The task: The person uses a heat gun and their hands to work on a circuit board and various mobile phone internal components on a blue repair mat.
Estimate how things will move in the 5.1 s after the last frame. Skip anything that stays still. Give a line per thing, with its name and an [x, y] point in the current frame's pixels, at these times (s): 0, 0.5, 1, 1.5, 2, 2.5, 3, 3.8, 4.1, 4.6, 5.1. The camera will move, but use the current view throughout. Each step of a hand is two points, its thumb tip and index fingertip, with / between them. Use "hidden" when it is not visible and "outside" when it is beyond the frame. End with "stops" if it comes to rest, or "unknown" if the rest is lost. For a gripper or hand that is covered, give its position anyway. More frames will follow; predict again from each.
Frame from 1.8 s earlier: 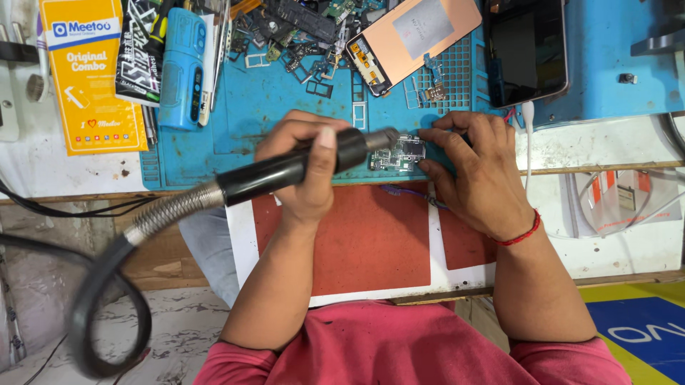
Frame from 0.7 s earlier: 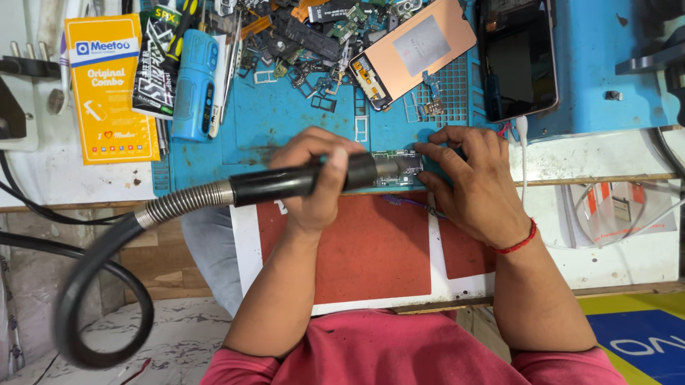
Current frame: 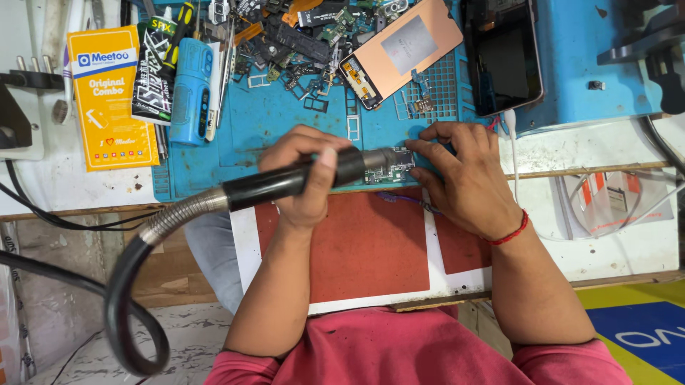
black heat gun with hose: [284, 182] [277, 177] [285, 183] [284, 180] [270, 188] [265, 184] [280, 187] [279, 185] [280, 184] [280, 180] [288, 184]
left hand: [333, 151]/[335, 152] [326, 147]/[329, 148] [332, 152]/[336, 152] [330, 152]/[332, 152] [319, 155]/[324, 153] [307, 146]/[315, 146] [328, 154]/[333, 154] [327, 152]/[330, 154] [332, 154]/[333, 156] [329, 148]/[332, 153] [338, 155]/[340, 159]
right hand: [418, 174]/[409, 143] [414, 173]/[408, 143] [417, 176]/[411, 142] [428, 173]/[423, 147] [422, 176]/[418, 154] [421, 172]/[417, 149] stops

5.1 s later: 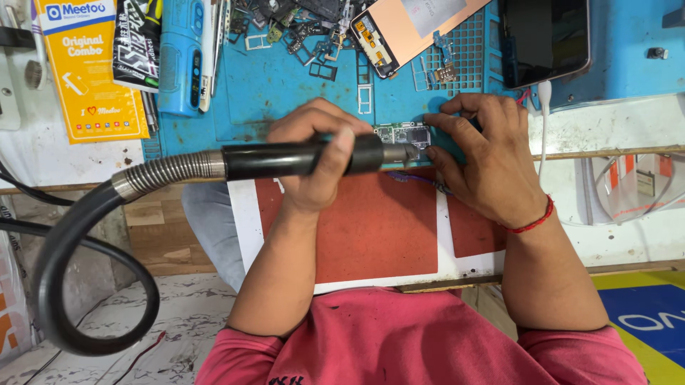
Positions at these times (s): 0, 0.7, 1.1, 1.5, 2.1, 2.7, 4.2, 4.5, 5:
left hand: [344, 127]/[347, 132] [344, 129]/[347, 130] [340, 124]/[340, 125] [340, 135]/[342, 132] [343, 135]/[343, 137] [333, 127]/[337, 132] stops
right hand: [434, 153]/[430, 118] [433, 151]/[428, 118] [432, 153]/[427, 118] [435, 151]/[427, 118] [434, 152]/[429, 119] [432, 152]/[427, 119] [415, 161]/[421, 117] [417, 160]/[427, 113] [433, 152]/[429, 115]

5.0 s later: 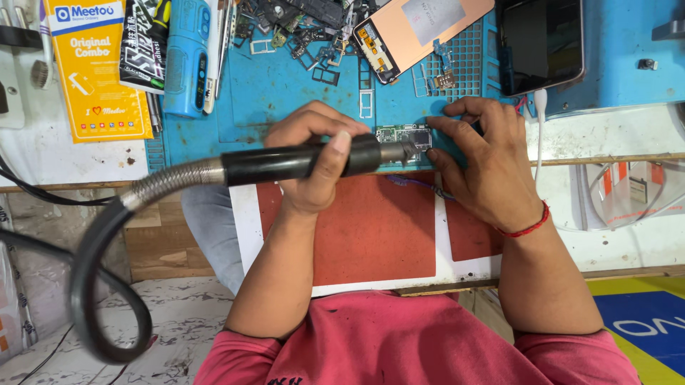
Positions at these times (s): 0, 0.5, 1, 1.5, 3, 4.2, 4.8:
black heat gun with hose: [287, 163] [282, 163] [290, 161] [299, 151] [305, 159] [298, 151] [285, 146]
left hand: [341, 130]/[344, 135] [341, 123]/[343, 124] [349, 126]/[348, 126] [358, 127]/[357, 130] [352, 132]/[355, 135] [348, 121]/[352, 126] [334, 112]/[338, 115]

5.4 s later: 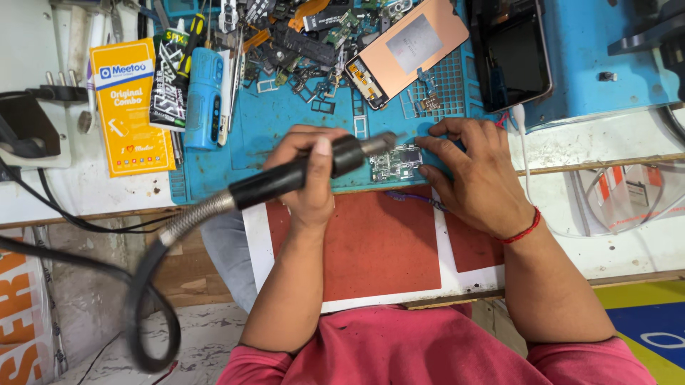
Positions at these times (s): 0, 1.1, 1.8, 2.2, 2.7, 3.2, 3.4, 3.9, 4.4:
black heat gun with hose: [284, 179] [292, 183] [283, 188] [289, 186] [294, 190] [286, 189] [289, 190] [292, 188] [298, 191]
left hand: [326, 145]/[332, 147] [337, 157]/[341, 155] [332, 152]/[337, 152] [333, 158]/[338, 159] [341, 162]/[343, 160] [335, 157]/[338, 154] [337, 160]/[342, 160] [338, 160]/[342, 163] [343, 163]/[346, 165]

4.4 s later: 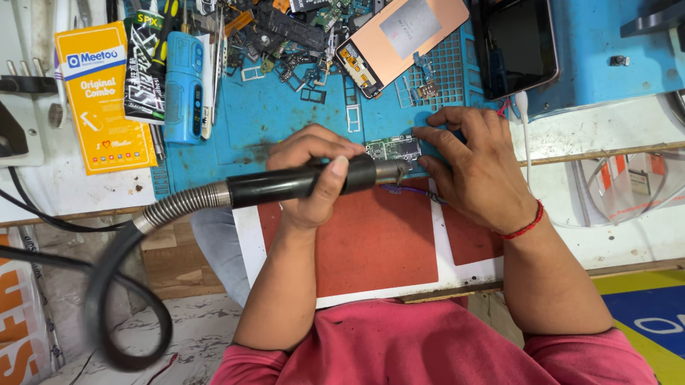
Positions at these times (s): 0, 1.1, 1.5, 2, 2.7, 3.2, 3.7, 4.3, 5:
black heat gun with hose: [289, 183] [293, 186] [282, 177] [285, 176] [287, 183] [280, 182] [272, 178] [282, 181] [281, 182]
left hand: [336, 153]/[340, 154] [343, 151]/[343, 150] [331, 141]/[334, 141] [332, 143]/[335, 143] [338, 153]/[339, 150] [333, 148]/[336, 146] [323, 142]/[329, 144] [334, 151]/[337, 148] [332, 148]/[333, 146]

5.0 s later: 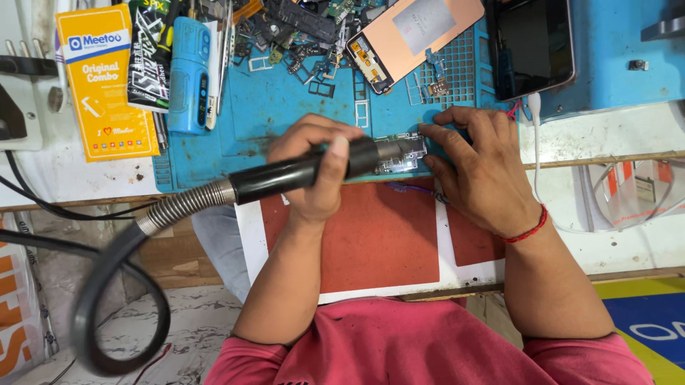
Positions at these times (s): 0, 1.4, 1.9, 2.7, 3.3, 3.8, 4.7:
left hand: [343, 142]/[343, 139] [334, 134]/[337, 134] [346, 141]/[348, 139] [350, 144]/[350, 143] [341, 137]/[341, 135] [346, 140]/[346, 142] [324, 135]/[328, 137]

